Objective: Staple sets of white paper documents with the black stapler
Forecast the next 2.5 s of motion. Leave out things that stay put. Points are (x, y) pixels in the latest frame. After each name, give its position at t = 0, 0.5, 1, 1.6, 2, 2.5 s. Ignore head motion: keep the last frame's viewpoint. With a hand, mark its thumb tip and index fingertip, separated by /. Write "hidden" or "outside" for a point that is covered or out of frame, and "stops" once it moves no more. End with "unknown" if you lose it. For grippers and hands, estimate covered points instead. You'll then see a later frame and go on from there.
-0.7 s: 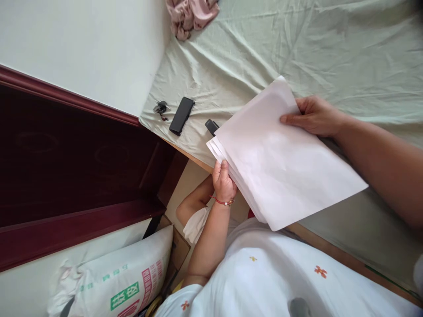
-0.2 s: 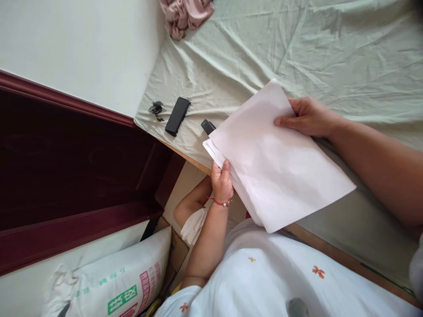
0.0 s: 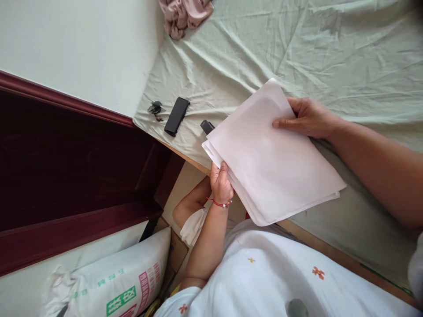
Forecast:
stack of white paper sheets: (271, 155) (270, 154) (271, 158) (270, 161) (277, 170) (274, 168)
right hand: (273, 128)/(266, 116) (274, 126)/(271, 122) (274, 113)/(287, 120) (274, 119)/(270, 115) (272, 122)/(264, 114) (271, 125)/(265, 116)

